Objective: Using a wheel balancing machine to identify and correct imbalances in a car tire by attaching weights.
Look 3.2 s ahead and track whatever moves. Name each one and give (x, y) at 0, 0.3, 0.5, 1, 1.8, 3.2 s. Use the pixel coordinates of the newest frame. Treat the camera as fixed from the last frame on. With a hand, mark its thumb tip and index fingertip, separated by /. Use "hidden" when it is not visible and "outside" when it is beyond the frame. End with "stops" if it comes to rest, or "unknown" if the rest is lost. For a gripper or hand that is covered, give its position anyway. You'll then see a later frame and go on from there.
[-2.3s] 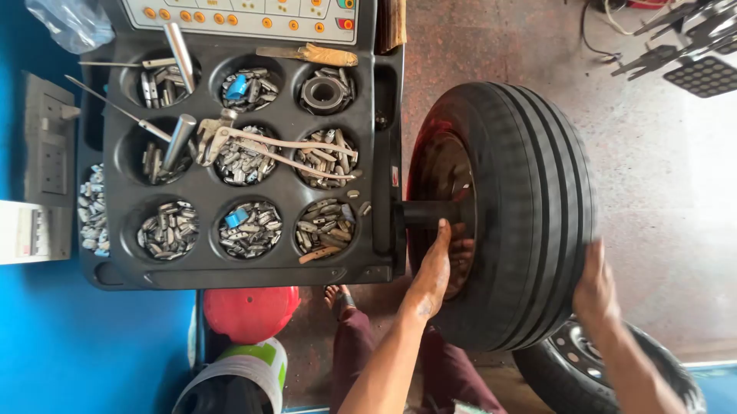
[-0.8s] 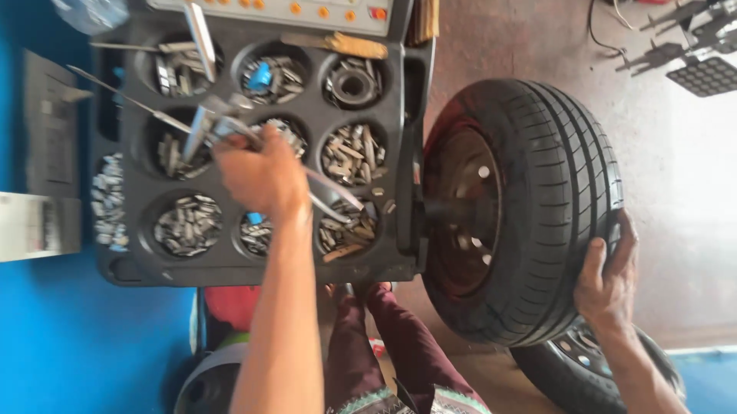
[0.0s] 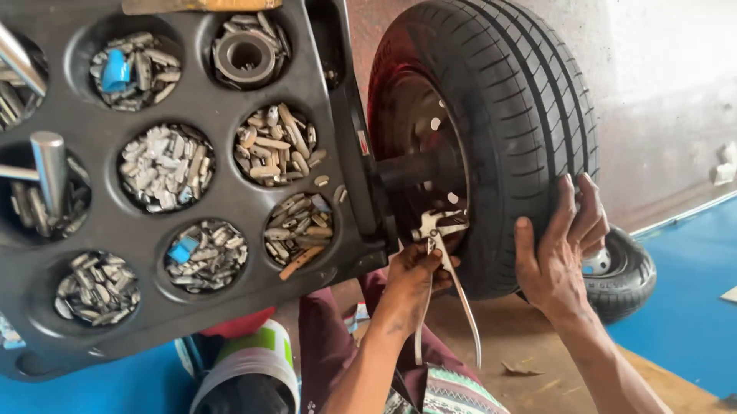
black car tire on steel rim: (486, 144) (482, 151) (480, 167) stops
metal wheel weight pliers: (438, 255) (435, 259) (431, 259) (428, 251) (302, 303) (443, 258)
left hand: (438, 250)/(443, 249) (434, 251)/(437, 251) (430, 249)/(433, 250) (427, 257)/(436, 259) (300, 280)/(300, 280) (445, 245)/(448, 250)
right hand: (520, 223)/(566, 180) (517, 228)/(566, 191) (505, 263)/(543, 240) (399, 300)/(393, 301) (343, 337)/(311, 358) (446, 300)/(424, 302)

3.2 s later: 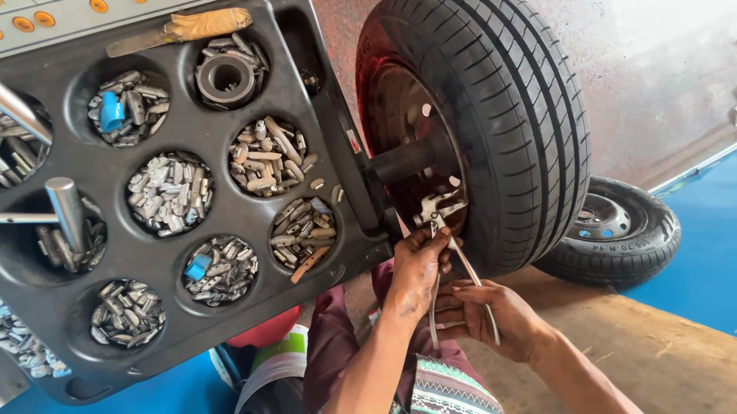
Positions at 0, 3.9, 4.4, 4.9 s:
metal wheel weight pliers: (447, 244) (26, 360) stops

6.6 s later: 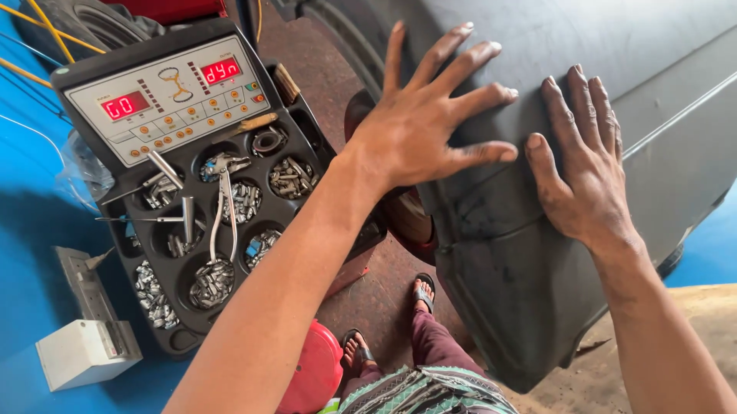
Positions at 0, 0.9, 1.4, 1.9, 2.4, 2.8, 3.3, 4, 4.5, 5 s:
dark gray balancer hood: (553, 149) (498, 55) (506, 49) (501, 39) (501, 43) (501, 43) (501, 46) (497, 44) (505, 37) (509, 33)
left hand: (508, 165)/(510, 91) (497, 103)/(511, 57) (498, 122)/(489, 83) (494, 135)/(488, 89) (489, 144)/(483, 96) (487, 140)/(481, 97) (484, 138)/(476, 98) (482, 138)/(473, 95) (514, 161)/(484, 93) (518, 146)/(495, 80)
right hand: (533, 140)/(552, 84) (528, 131)/(552, 68) (523, 142)/(537, 88) (540, 132)/(536, 86) (534, 132)/(532, 88) (537, 133)/(530, 91) (534, 130)/(528, 86) (534, 128)/(530, 82) (542, 123)/(539, 79) (544, 123)/(543, 73)

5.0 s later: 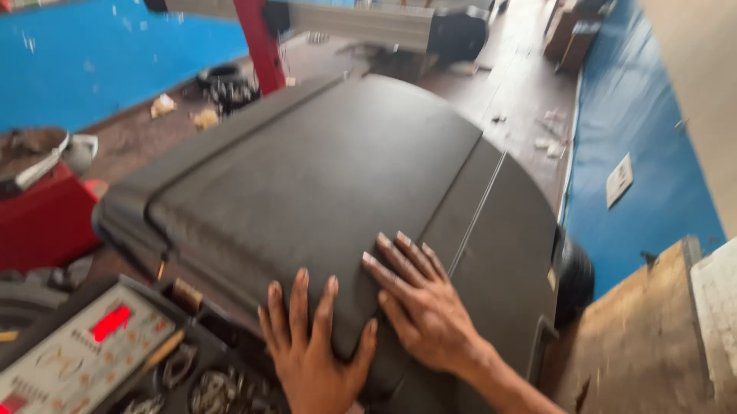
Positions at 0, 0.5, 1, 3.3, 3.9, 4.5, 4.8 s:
black car tire on steel rim: hidden hidden (254, 369) (354, 262) (357, 277) stops
dark gray balancer hood: (351, 207) (383, 232) (365, 244) (125, 120) hidden hidden hidden
left hand: (371, 323)/(331, 283) (366, 342)/(326, 301) (393, 404)/(336, 363) (347, 232)/(308, 241) (390, 279)/(363, 273) (345, 245)/(323, 243) (345, 248)/(325, 242)
right hand: (382, 298)/(367, 260) (385, 310)/(377, 272) (378, 315)/(371, 279) unknown

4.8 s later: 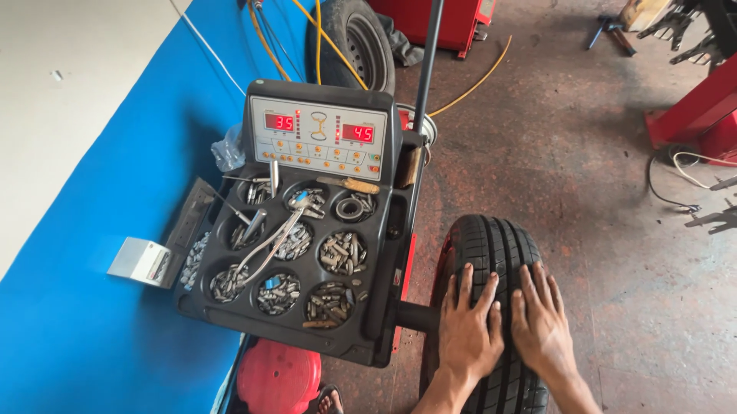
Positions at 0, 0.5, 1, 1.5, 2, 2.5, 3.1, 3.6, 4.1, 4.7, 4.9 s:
black car tire on steel rim: (487, 320) (491, 318) (493, 318) (483, 294) stops
metal wheel weight pliers: (286, 229) (286, 229) (286, 229) (286, 229) (310, 230) (359, 264) (363, 299) (365, 313) (370, 316) (529, 376) outside
small silver wheel weight: hidden hidden hidden hidden hidden hidden hidden hidden (243, 223) (442, 255) (563, 307)
left hand: (498, 305)/(494, 272) (504, 283)/(498, 253) (506, 296)/(504, 262) (294, 260)/(280, 241) (284, 248)/(270, 225) (231, 243)/(234, 240) (240, 232)/(251, 228) (246, 242)/(251, 229) (237, 225)/(241, 221) (438, 252)/(444, 246) (552, 296)/(556, 293)
right hand: (519, 293)/(528, 266) (526, 299)/(533, 272) (525, 281)/(531, 257) (385, 282)/(389, 261) (301, 258)/(308, 255) (325, 261)/(325, 259) (335, 303)/(334, 301) (341, 315)/(340, 312) (347, 320)/(347, 312) (506, 382)/(505, 367) outside/(600, 408)

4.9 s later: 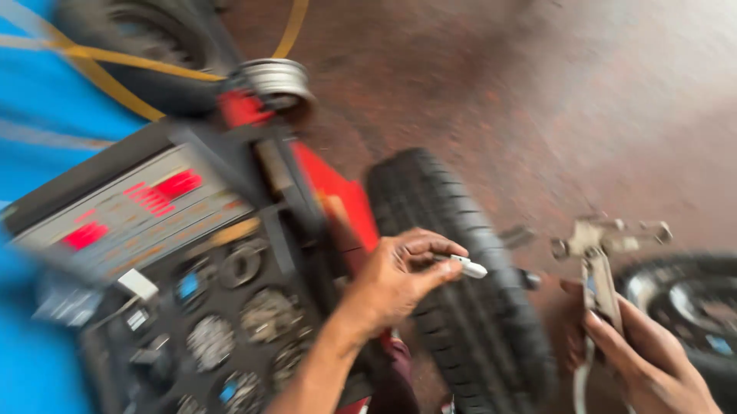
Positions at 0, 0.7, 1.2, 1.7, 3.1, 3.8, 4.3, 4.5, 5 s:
black car tire on steel rim: (461, 293) (461, 293) (461, 293) (461, 293) (461, 293) (461, 293) (461, 293) (430, 246) (440, 292)
metal wheel weight pliers: (599, 287) (574, 309) (535, 304) (523, 275) (577, 257) (540, 276) (511, 277) (505, 260) (544, 201)
left hand: (449, 267)/(453, 252) (464, 255)/(462, 254) (460, 257)/(465, 264) (473, 239)/(477, 233) (463, 241)/(463, 232) (464, 240)/(462, 229) (465, 235)/(463, 227) (453, 219)/(446, 198) (443, 343)/(377, 329)
right hand: (583, 315)/(570, 294) (576, 322)/(559, 312) (559, 314)/(539, 303) (541, 317)/(522, 300) (531, 324)/(521, 298) (536, 320)/(536, 303) (524, 336)/(517, 314) (528, 305)/(514, 274) (535, 253)/(552, 242)

